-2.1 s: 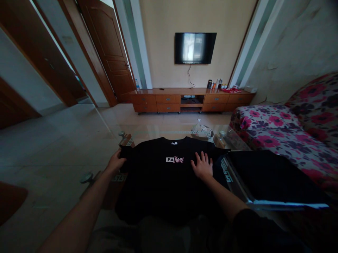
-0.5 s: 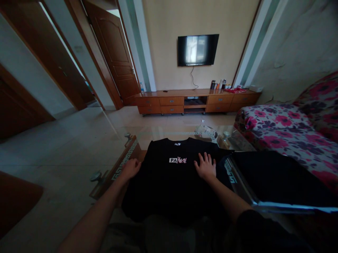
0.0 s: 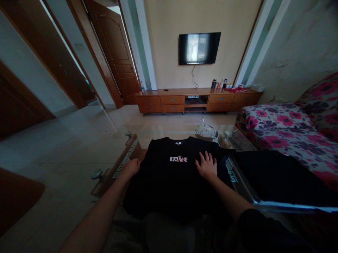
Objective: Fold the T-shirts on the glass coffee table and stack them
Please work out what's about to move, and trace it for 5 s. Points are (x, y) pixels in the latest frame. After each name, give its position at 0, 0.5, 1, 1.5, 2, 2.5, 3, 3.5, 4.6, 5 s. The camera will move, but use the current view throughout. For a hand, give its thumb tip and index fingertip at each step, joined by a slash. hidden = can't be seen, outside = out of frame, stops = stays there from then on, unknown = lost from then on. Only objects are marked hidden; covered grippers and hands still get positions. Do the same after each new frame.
left hand: (141, 162)/(139, 165) (148, 153)/(147, 155) (147, 152)/(144, 157) (146, 157)/(143, 163) (151, 156)/(149, 150) (153, 152)/(149, 147) (156, 149)/(150, 143) (158, 149)/(156, 143) unknown
right hand: (197, 160)/(202, 153) (197, 160)/(202, 153) (196, 160)/(201, 153) (196, 160)/(201, 153) (196, 160)/(201, 153) (196, 160)/(201, 153) (196, 160)/(200, 153) (198, 158)/(201, 153) (220, 154)/(221, 150) (223, 155)/(221, 144)

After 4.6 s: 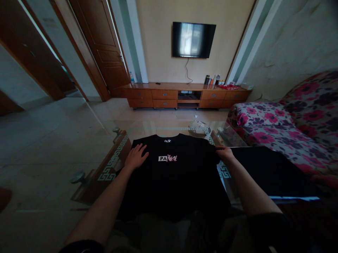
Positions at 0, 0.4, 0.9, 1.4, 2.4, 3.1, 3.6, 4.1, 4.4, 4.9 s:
right hand: (215, 151)/(216, 147) (218, 153)/(216, 141) (201, 167)/(189, 157) (214, 161)/(208, 154) (211, 165)/(212, 164) (214, 171)/(217, 170) (217, 173)/(219, 171) (218, 173)/(220, 172) (216, 171)/(220, 169) (194, 165)/(194, 160)

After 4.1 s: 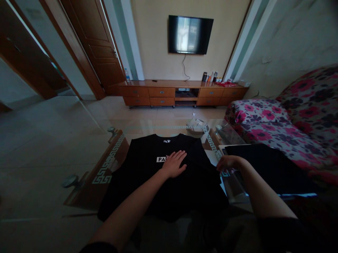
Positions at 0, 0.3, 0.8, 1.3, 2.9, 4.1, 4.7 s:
left hand: (186, 166)/(188, 154) (186, 164)/(187, 153) (182, 160)/(177, 147) (188, 173)/(189, 163) (194, 175)/(197, 161) (191, 168)/(192, 156) (191, 168)/(192, 156)
right hand: (217, 172)/(219, 171) (215, 170)/(219, 168) (193, 165)/(193, 159) (199, 146)/(197, 145) (195, 149)/(199, 147) (200, 155)/(206, 153) (204, 157)/(208, 154)

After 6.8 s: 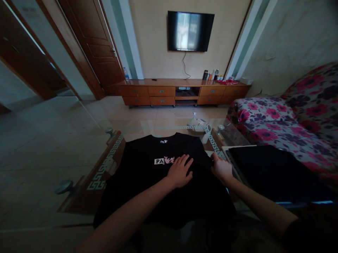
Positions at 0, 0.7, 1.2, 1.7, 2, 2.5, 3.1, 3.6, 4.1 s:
left hand: (192, 173)/(194, 160) (192, 173)/(194, 159) (192, 173)/(194, 160) (194, 176)/(198, 162) (196, 178)/(201, 166) (195, 179)/(201, 166) (196, 179)/(200, 165) (181, 163)/(183, 159) (131, 167)/(131, 161)
right hand: (214, 166)/(212, 160) (212, 167)/(211, 163) (217, 167)/(213, 162) (212, 161)/(213, 163) (211, 163)/(216, 170) (205, 156)/(206, 160) (199, 156)/(201, 147) (195, 165)/(199, 151) (218, 156)/(216, 146)

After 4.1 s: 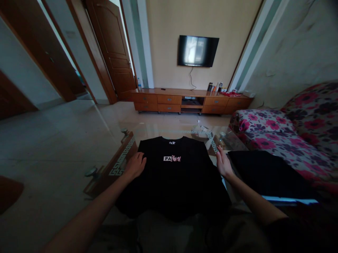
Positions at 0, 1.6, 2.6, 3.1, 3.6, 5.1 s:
black T-shirt with white and pink chest logo: (171, 172) (176, 167) (178, 170) (178, 174) (178, 163) (177, 161)
left hand: (146, 159)/(146, 155) (145, 160)/(145, 154) (126, 219)/(126, 217) (129, 198)/(132, 201) (139, 161)/(141, 160) (133, 159)/(133, 158)
right hand: (217, 154)/(216, 147) (213, 162)/(215, 154) (240, 231)/(242, 232) unknown

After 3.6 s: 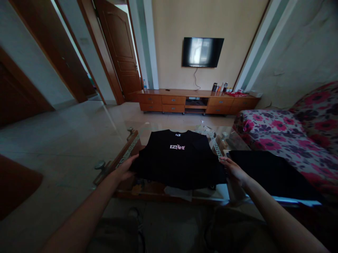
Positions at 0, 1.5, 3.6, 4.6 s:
left hand: (141, 156)/(144, 155) (136, 154)/(137, 153) (138, 156)/(138, 149) (150, 162)/(152, 155)
right hand: (220, 162)/(220, 160) (222, 159)/(220, 161) (220, 160)/(218, 157) (207, 163)/(207, 156)

